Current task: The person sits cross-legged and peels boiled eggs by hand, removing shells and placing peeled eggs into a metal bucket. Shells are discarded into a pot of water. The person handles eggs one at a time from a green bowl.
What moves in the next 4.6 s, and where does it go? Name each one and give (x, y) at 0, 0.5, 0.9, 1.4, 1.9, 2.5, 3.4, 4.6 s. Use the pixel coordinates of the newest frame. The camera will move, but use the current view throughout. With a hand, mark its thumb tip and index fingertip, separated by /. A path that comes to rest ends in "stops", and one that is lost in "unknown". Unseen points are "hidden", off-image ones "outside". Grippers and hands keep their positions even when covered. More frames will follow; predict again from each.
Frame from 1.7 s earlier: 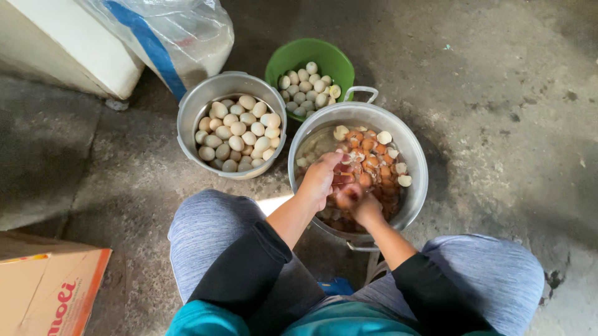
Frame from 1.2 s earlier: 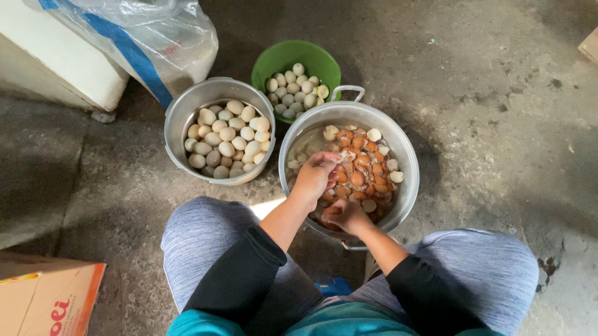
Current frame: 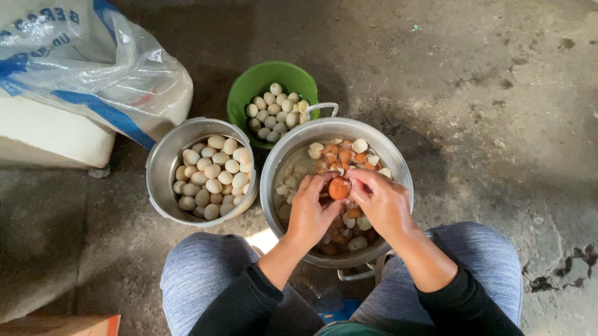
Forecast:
left hand: (344, 200)/(335, 173) (342, 201)/(330, 166) (343, 202)/(333, 170) (340, 200)/(327, 167) (342, 204)/(329, 170) (343, 206)/(331, 169) (341, 205)/(329, 174) (327, 192)/(331, 168)
right hand: (355, 182)/(354, 169) (347, 190)/(344, 172) (358, 178)/(349, 168) (343, 190)/(340, 172) (355, 176)/(351, 167) (342, 185)/(340, 173) (350, 187)/(343, 172) (357, 183)/(351, 169)

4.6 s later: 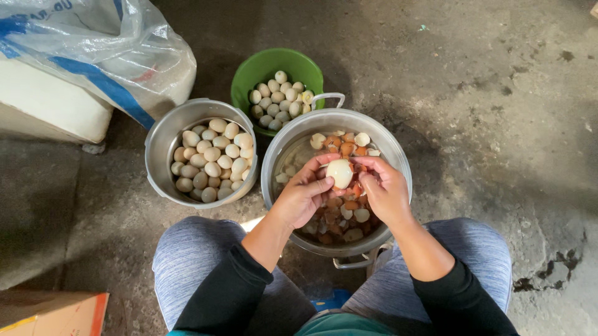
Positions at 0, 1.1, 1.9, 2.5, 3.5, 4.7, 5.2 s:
boiled egg: (339, 174) (321, 168) hidden hidden hidden hidden hidden
left hand: (331, 179)/(336, 156) (323, 172)/(326, 158) (299, 167)/(299, 159) (310, 162)/(307, 164) (304, 160)/(301, 160) (315, 185)/(314, 190) (327, 183)/(325, 181)
right hand: (359, 174)/(355, 159) (372, 174)/(371, 159) (376, 169)/(377, 160) (371, 170)/(371, 163) (359, 186)/(360, 183) (379, 172)/(382, 166) (373, 174)/(374, 167)

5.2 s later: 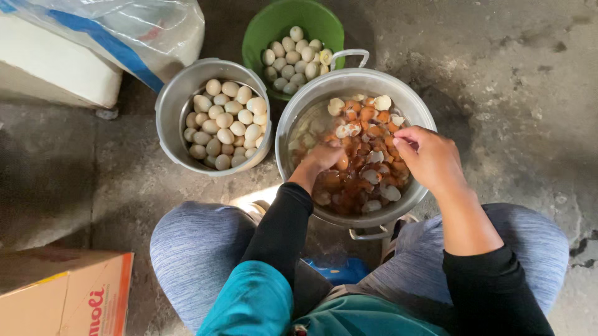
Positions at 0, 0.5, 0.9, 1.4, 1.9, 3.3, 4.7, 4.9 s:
boiled egg: hidden hidden hidden hidden hidden (351, 152) (361, 146) (361, 146)
left hand: (342, 150)/(340, 148) (346, 175)/(339, 172) (344, 199)/(337, 188) (347, 201)/(345, 186) (349, 195)/(343, 184) (362, 174)/(355, 133) (365, 159)/(358, 130) (364, 159)/(358, 132)
right hand: (397, 142)/(398, 134) (393, 154)/(392, 144) (390, 158)/(390, 146) (388, 160)/(386, 148) (391, 157)/(388, 148) (363, 168)/(369, 158) (382, 150)/(378, 131) (372, 154)/(371, 126)

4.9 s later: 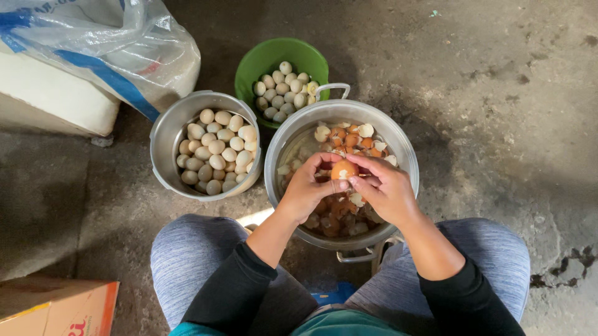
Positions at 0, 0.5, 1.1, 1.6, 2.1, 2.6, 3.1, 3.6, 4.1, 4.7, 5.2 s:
left hand: (346, 185)/(340, 161) (343, 181)/(338, 162) (340, 180)/(338, 164) (337, 177)/(336, 162) (338, 179)/(337, 165) (333, 172)/(333, 158) (329, 161)/(333, 156) (328, 157)/(339, 155) (351, 189)/(347, 160) (343, 190)/(345, 159) (336, 175)/(338, 159)
right hand: (354, 180)/(351, 155) (356, 176)/(353, 154) (361, 167)/(356, 156) (351, 177)/(349, 160) (359, 168)/(360, 159) (346, 180)/(347, 157) (354, 175)/(353, 152) (360, 170)/(358, 151) (355, 172)/(355, 156) (362, 166)/(367, 152) (372, 161)/(379, 147)

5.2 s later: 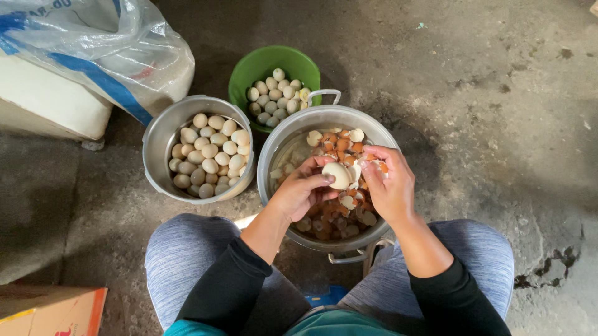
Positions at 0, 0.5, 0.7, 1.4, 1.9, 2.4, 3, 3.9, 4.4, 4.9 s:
boiled egg: (336, 175) (325, 170) (327, 170) (330, 176) (295, 173) hidden hidden hidden hidden hidden
boiled egg: hidden hidden hidden hidden hidden hidden hidden (322, 220) (324, 217) (332, 193)
left hand: (330, 177)/(331, 161) (312, 162)/(327, 167) (313, 162)/(331, 172) (318, 165)/(335, 178) (303, 178)/(297, 168) (313, 180)/(312, 170) (251, 150)/(260, 152) (302, 161)/(304, 158) (310, 171)/(311, 168) (320, 200)/(325, 170)
right hand: (364, 162)/(371, 149) (376, 157)/(384, 142) (346, 177)/(350, 164) (352, 170)/(354, 165) (356, 172)/(355, 172) (338, 200)/(339, 200) (312, 211)/(311, 207) (313, 230)/(320, 213) (315, 218)/(328, 209) (337, 187)/(328, 189)

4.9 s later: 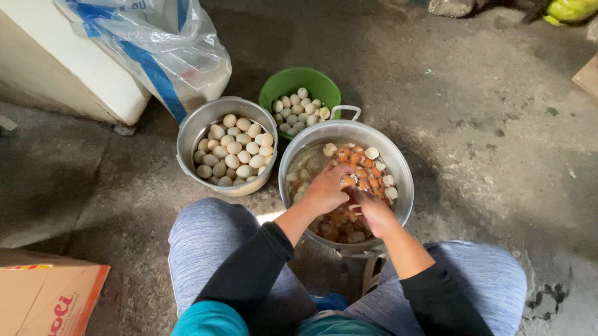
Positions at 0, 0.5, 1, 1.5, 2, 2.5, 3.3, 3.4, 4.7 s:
boiled egg: (350, 196) (365, 171) (364, 167) (365, 167) (365, 167) (368, 171) (363, 170) (363, 170) (327, 150)
left hand: (341, 198)/(349, 172) (366, 181)/(365, 155) (366, 181)/(363, 152) (368, 181)/(366, 154) (367, 173)/(365, 157) (357, 163)/(363, 160) (370, 183)/(366, 159) (368, 183)/(365, 160) (318, 149)/(335, 151)
right hand: (355, 191)/(345, 194) (366, 177)/(370, 161) (370, 176)/(372, 156) (385, 170)/(379, 164) (372, 174)/(372, 156) (381, 167)/(375, 154) (378, 172)/(375, 159) (378, 172)/(375, 159) (393, 165)/(393, 161)

